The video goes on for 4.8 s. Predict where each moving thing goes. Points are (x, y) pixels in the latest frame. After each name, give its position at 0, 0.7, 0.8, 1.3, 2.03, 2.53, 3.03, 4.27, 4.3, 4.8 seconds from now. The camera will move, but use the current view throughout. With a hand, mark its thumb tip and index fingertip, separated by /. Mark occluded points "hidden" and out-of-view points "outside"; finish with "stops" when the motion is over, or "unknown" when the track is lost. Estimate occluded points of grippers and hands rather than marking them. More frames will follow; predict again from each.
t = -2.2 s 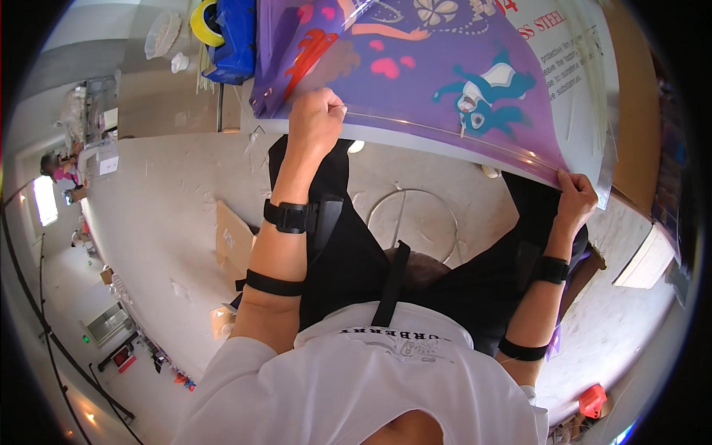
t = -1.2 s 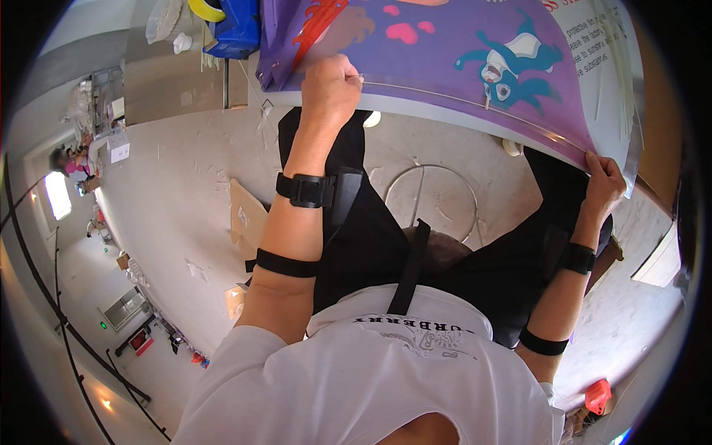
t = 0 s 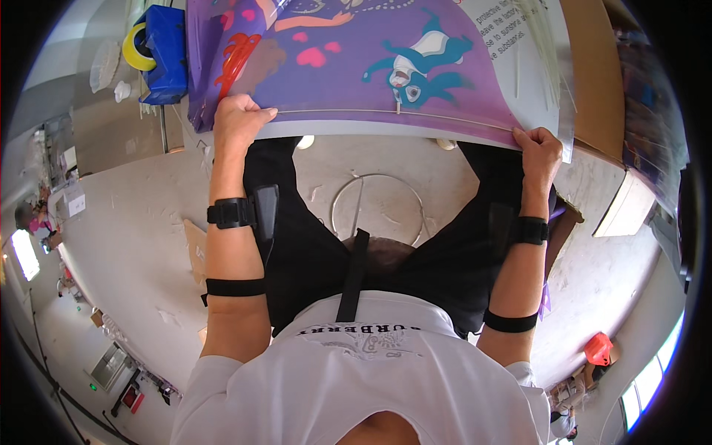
left hand: (272, 113)/(258, 119) (330, 123)/(313, 88) (383, 140)/(374, 95) (313, 137)/(276, 99) (161, 74)/(161, 75) (158, 87)/(156, 90) (184, 96)/(182, 99) (160, 95)/(152, 94) (161, 95)/(154, 95) (169, 91)/(162, 97)
right hand: (517, 129)/(525, 139) (464, 140)/(488, 109) (411, 155)/(430, 100) (474, 155)/(503, 112) (450, 152)/(448, 144) stops

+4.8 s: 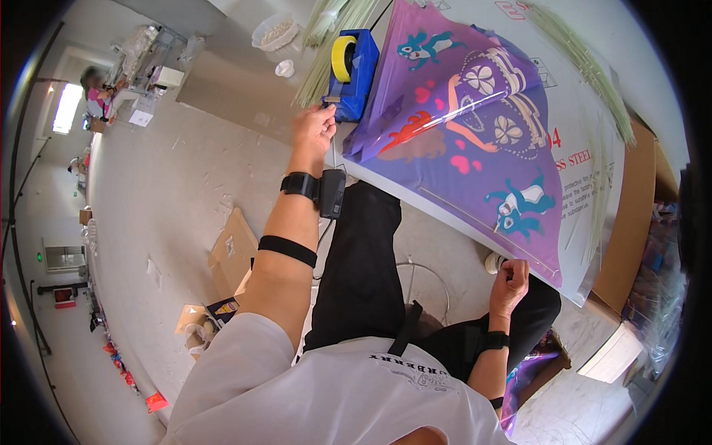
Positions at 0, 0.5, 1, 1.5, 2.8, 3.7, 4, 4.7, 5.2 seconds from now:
short clear tape piece: (332, 103) (332, 103) (379, 134) (493, 222) (496, 261) (503, 239) (496, 232) (487, 226) hidden
left hand: (333, 105)/(323, 104) (336, 104)/(334, 109) (368, 135)/(357, 127) (492, 214)/(495, 218) (503, 223)/(523, 210) (498, 220)/(517, 211) (497, 221)/(517, 211) (478, 211)/(491, 189) (476, 217)/(482, 221)
right hand: (507, 270)/(508, 269) (508, 267)/(508, 266) (506, 269)/(508, 266) (511, 262)/(514, 257) (497, 267)/(493, 264) (507, 245)/(514, 247) (499, 240)/(510, 246) (499, 231)/(513, 239) (510, 231)/(512, 244)

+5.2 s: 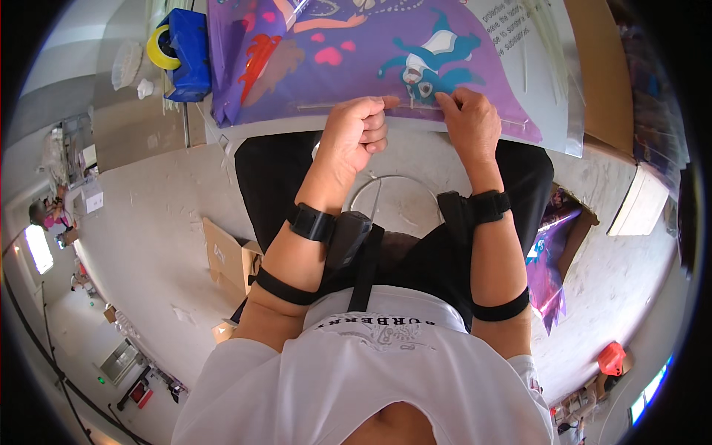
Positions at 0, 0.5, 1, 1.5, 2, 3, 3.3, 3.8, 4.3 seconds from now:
purple printed kite sheet: (365, 53) (365, 53) (365, 53) (365, 53) (365, 53) (375, 54) (374, 49) (357, 34) outside
thin pale kite rod: (409, 107) (409, 107) (409, 107) (409, 107) (409, 107) (409, 107) (422, 103) (402, 64) hidden
left hand: (380, 103)/(394, 104) (388, 101)/(403, 106) (391, 103)/(404, 106) (389, 112)/(389, 83) (409, 143)/(400, 96) (400, 138)/(377, 87) (387, 128)/(373, 83) (325, 86)/(322, 79) (222, 33)/(211, 34)
right hand: (439, 98)/(453, 111) (441, 98)/(453, 109) (413, 112)/(429, 113) (407, 113)/(426, 110) (413, 112)/(424, 109) (529, 127)/(534, 130) (542, 116)/(540, 117) (582, 101)/(573, 91) (524, 77)/(530, 80)

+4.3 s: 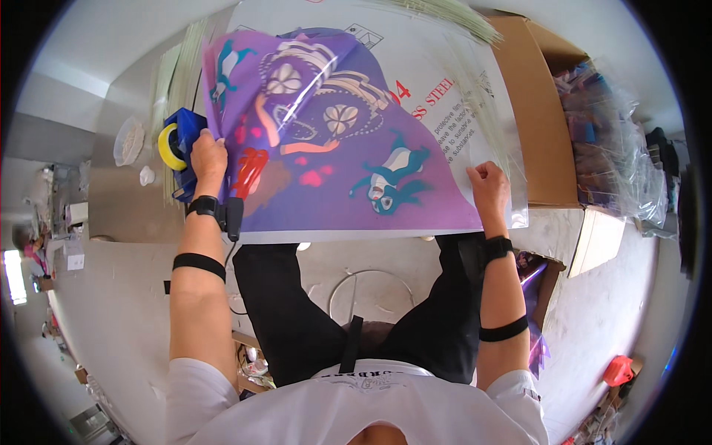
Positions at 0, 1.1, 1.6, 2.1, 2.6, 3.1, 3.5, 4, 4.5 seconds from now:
thin pale kite rod: (469, 156) (368, 214) (374, 216) (384, 217) (388, 217) (384, 219) (379, 220) stops
left hand: (220, 139)/(210, 138) (319, 215)/(315, 216) (350, 218)/(351, 214) (370, 217)/(372, 214) (374, 217)/(376, 214) (360, 216)/(362, 214) stops
right hand: (473, 171)/(478, 172) (400, 223)/(402, 216) (400, 213)/(401, 212) (401, 215)/(401, 213) (404, 212)/(404, 210) (404, 213)/(404, 211) (400, 214)/(401, 211) (390, 215)/(392, 212) (385, 214)/(387, 211)

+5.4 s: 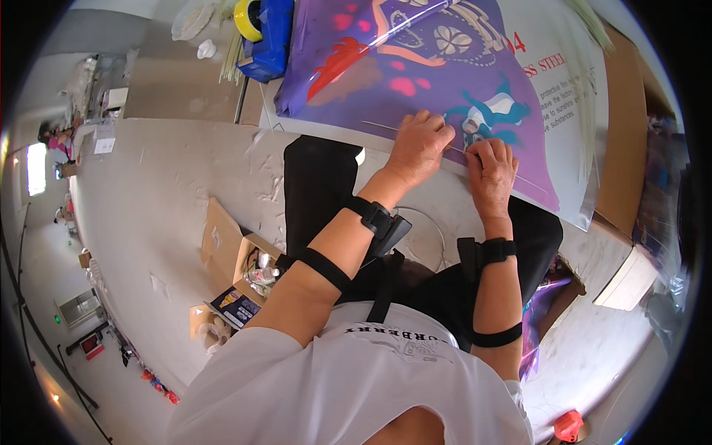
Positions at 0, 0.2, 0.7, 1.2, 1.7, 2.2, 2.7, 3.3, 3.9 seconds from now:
thin pale kite rod: (459, 150) (458, 150) (458, 150) (459, 148) (459, 149) (438, 148) stops
thin pale kite rod: hidden hidden hidden hidden hidden (268, 105) (235, 143) (254, 170) (251, 172)
left hand: (443, 143)/(445, 143) (444, 143)/(445, 142) (444, 141)/(445, 141) (442, 141)/(444, 140) (446, 143)/(446, 140) (276, 121)/(269, 127) (272, 167)/(274, 171) (231, 105)/(233, 100) (246, 40)/(239, 52)

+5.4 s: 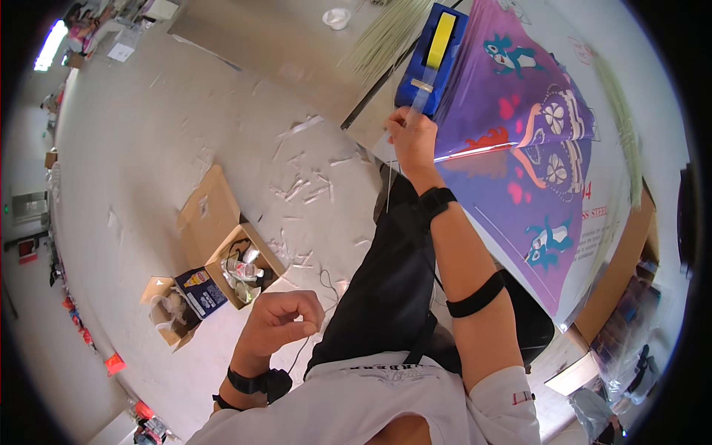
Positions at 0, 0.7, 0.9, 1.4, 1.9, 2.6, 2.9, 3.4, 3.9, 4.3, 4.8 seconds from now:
long clear tape strip: (373, 217) (373, 212) (366, 203) (373, 200) (364, 199) (420, 215) (485, 293) (512, 287) (518, 258) (515, 255) (514, 250)
left hand: (316, 330)/(307, 330) (321, 317)/(316, 318) (313, 304)/(307, 305) (315, 303)/(311, 305) (306, 297)/(301, 299) (306, 304)/(298, 301) (380, 291)/(373, 289) (444, 243)/(441, 242) (461, 196)/(460, 192) (458, 190)/(455, 189) (458, 190)/(456, 188)
right hand: (389, 121)/(392, 124) (422, 101)/(420, 106) (419, 102)/(416, 110) (421, 92)/(419, 102) (400, 90)/(406, 97) (507, 149)/(511, 153) (559, 288)/(560, 293) (547, 317)/(545, 319) (550, 301)/(549, 301) (548, 298)/(548, 300) (547, 294)/(546, 298)

